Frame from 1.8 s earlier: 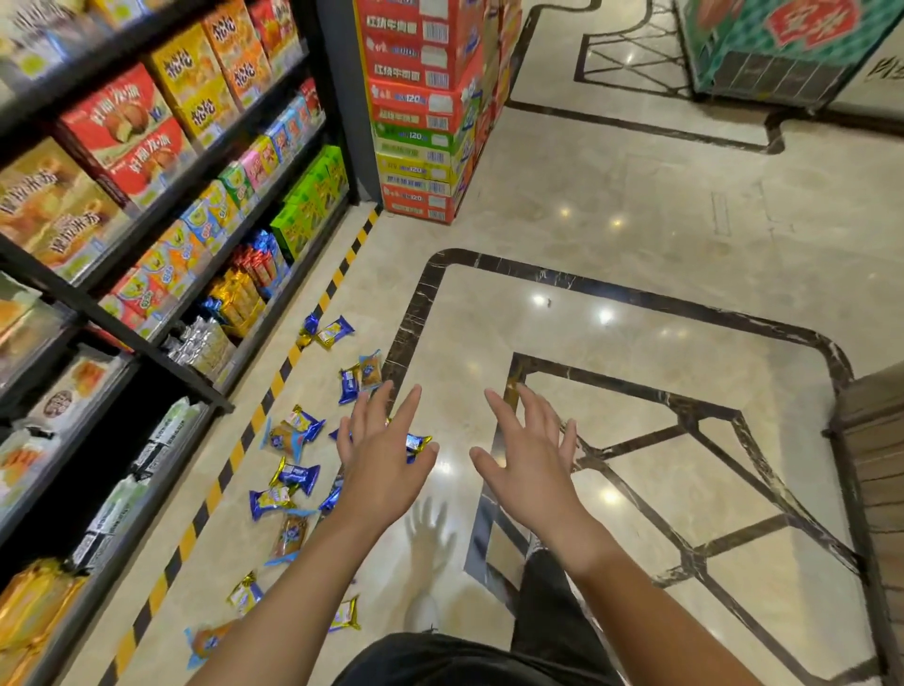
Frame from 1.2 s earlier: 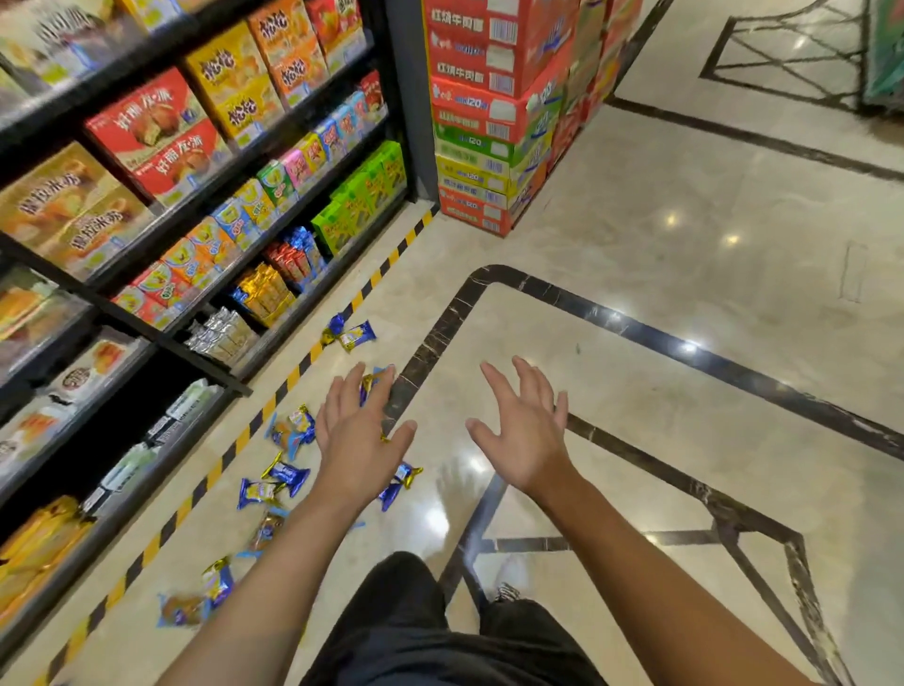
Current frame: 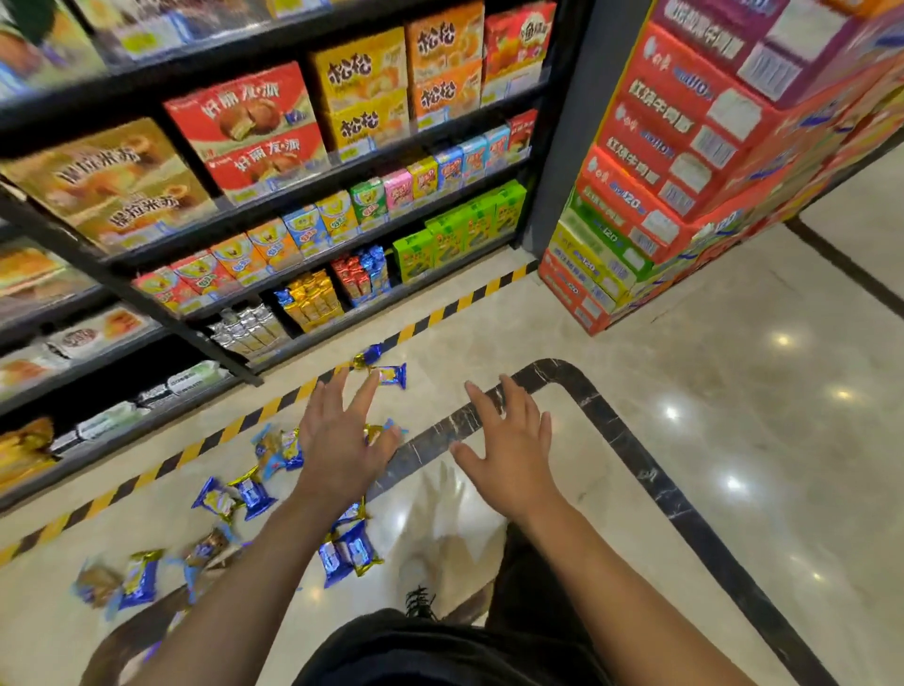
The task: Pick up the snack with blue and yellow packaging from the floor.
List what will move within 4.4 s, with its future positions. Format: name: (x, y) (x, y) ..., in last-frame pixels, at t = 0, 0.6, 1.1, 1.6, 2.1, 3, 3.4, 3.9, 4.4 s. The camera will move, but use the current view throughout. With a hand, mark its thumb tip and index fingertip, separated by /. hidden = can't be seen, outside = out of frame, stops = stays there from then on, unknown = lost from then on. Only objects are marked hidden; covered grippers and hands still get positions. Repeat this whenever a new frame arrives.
left hand: (396, 421)/(372, 371) (454, 306)/(416, 266) (372, 255)/(327, 230) (310, 242)/(261, 248) (313, 246)/(258, 259) (371, 348)/(347, 359) (377, 362)/(353, 374) (384, 363)/(363, 376) (379, 370)/(359, 382)
right hand: (454, 437)/(470, 379) (495, 294)/(492, 249) (411, 227)/(401, 178) (327, 231)/(294, 191) (313, 232)/(268, 213) (353, 335)/(327, 330) (362, 360)/(338, 356) (369, 366)/(345, 366) (362, 365)/(337, 363)

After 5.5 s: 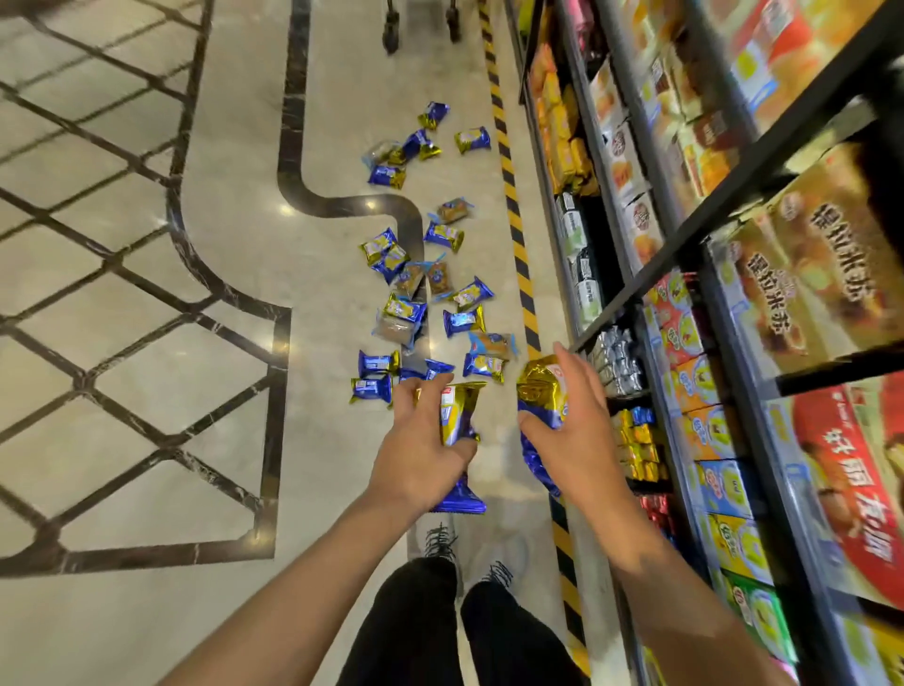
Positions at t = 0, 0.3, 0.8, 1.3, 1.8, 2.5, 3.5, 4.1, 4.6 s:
blue and yellow snack pack: (456, 443) (420, 475) (254, 487) outside outside outside outside outside outside
blue and yellow snack pack: (541, 421) (512, 455) (369, 462) (68, 427) outside outside outside outside outside
left hand: (470, 439)/(452, 370) (436, 469)/(399, 378) (276, 478)/(215, 377) outside outside outside outside outside outside
right hand: (525, 412)/(555, 344) (489, 447)/(518, 358) (350, 452)/(364, 347) (56, 423)/(62, 317) outside outside outside outside outside

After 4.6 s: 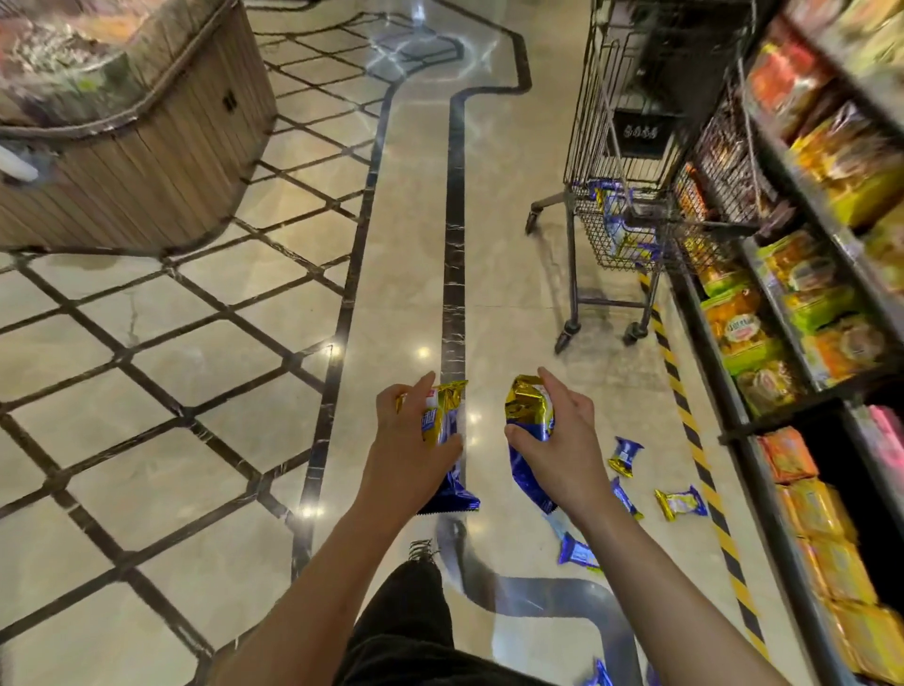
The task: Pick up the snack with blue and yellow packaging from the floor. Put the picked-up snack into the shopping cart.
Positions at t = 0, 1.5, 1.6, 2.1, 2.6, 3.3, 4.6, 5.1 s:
blue and yellow snack pack: (445, 440) (473, 128) (474, 122) (484, 82) (532, 62) (631, 52) (621, 178) (620, 177)
blue and yellow snack pack: (530, 434) (536, 92) (537, 89) (539, 55) (582, 42) (674, 48) (633, 173) (626, 174)
left hand: (456, 429)/(430, 369) (482, 109)/(467, 80) (484, 104)/(471, 77) (491, 68)/(491, 48) (540, 50)/(542, 31) (640, 44)/(653, 28) (627, 173)/(641, 169) (620, 170)/(633, 172)
right hand: (511, 425)/(546, 367) (526, 103)/(547, 80) (528, 100)/(550, 80) (536, 72)/(563, 58) (579, 57)/(607, 49) (673, 56)/(702, 62) (630, 174)/(647, 187) (622, 174)/(638, 188)

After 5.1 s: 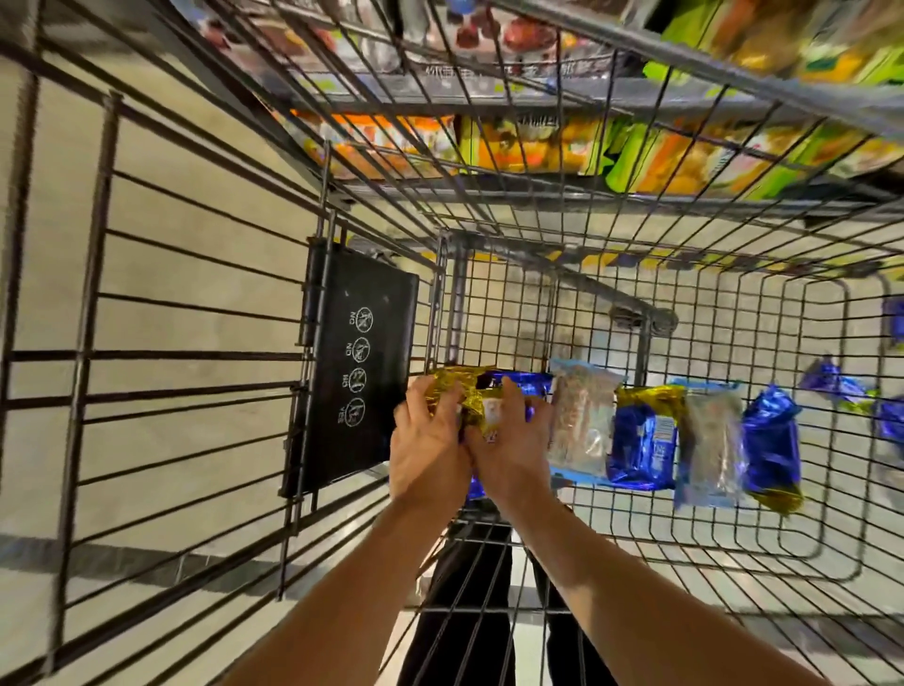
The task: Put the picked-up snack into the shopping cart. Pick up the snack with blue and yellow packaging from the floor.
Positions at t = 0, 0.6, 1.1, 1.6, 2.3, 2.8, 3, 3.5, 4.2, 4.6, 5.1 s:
blue and yellow snack pack: (452, 405) (442, 429) (442, 429) (442, 429) hidden hidden hidden hidden hidden hidden hidden
blue and yellow snack pack: (486, 417) (508, 455) (508, 455) (508, 455) hidden hidden hidden hidden hidden hidden hidden
left hand: (462, 428)/(456, 378) (450, 454)/(419, 368) (793, 673)/(843, 478) unknown
right hand: (471, 419)/(510, 372) (623, 415)/(673, 344) unknown

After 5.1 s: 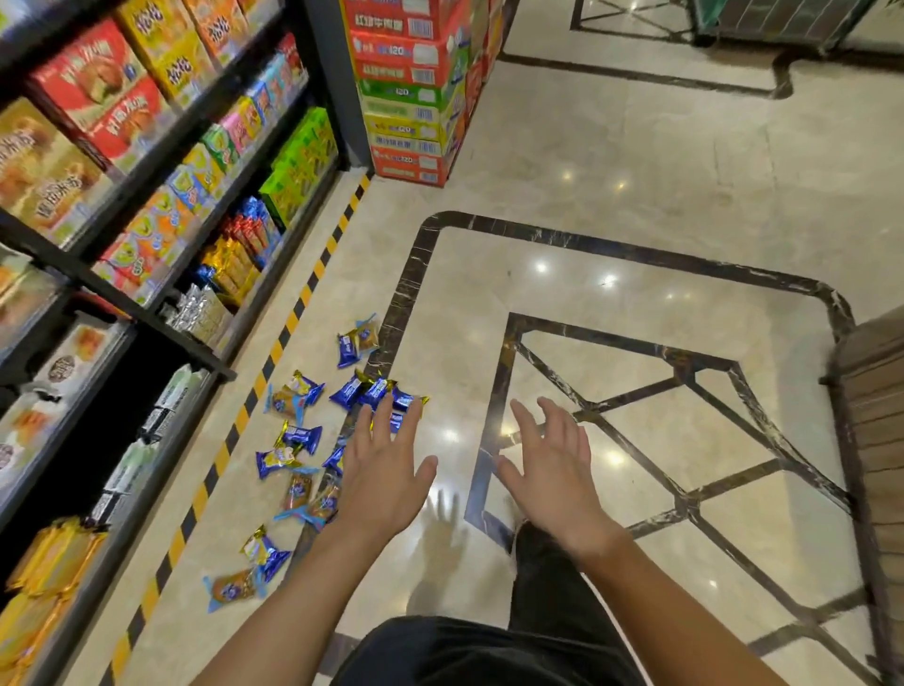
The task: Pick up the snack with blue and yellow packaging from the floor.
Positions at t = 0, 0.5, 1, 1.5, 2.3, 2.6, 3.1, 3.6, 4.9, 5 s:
left hand: (432, 451)/(410, 392) (499, 306)/(471, 265) (437, 247)/(404, 222) (378, 176)/(343, 155) (346, 119)/(301, 109) (311, 124)/(267, 132) (237, 148)/(200, 170) (243, 195)/(239, 238) (333, 283)/(348, 306) (339, 300)/(351, 321)
right hand: (500, 451)/(518, 399) (558, 321)/(561, 291) (500, 243)/(496, 219) (431, 165)/(422, 140) (366, 101)/(336, 86) (325, 103)/(294, 93) (264, 119)/(232, 121) (219, 176)/(198, 198) (309, 296)/(300, 319) (321, 312)/(313, 335)

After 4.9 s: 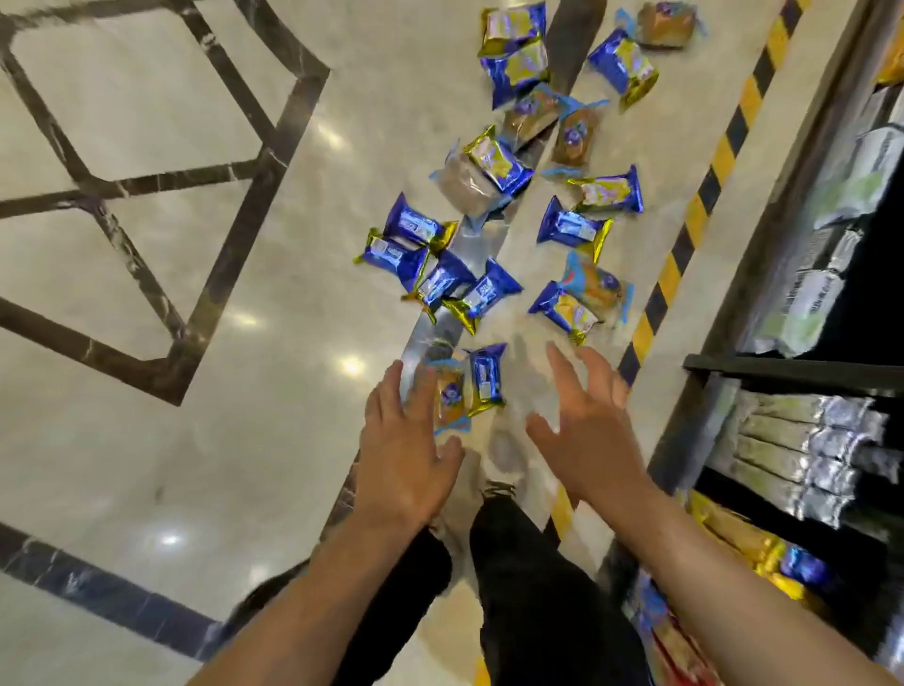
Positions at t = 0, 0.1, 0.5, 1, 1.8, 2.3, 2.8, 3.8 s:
clear and light-blue cake pack: (448, 396) (448, 396) (448, 396) (443, 383) (392, 356) hidden hidden hidden
blue and gold snack pack: (486, 378) (486, 378) (486, 378) (481, 374) (568, 337) hidden hidden hidden
left hand: (456, 434)/(427, 363) (462, 418)/(440, 361) (469, 405)/(447, 362) (464, 398)/(438, 360) (426, 369)/(370, 298) unknown
right hand: (530, 413)/(553, 343) (511, 397)/(530, 337) (483, 384)/(504, 339) (466, 383)/(486, 344) (557, 363)/(580, 286) unknown

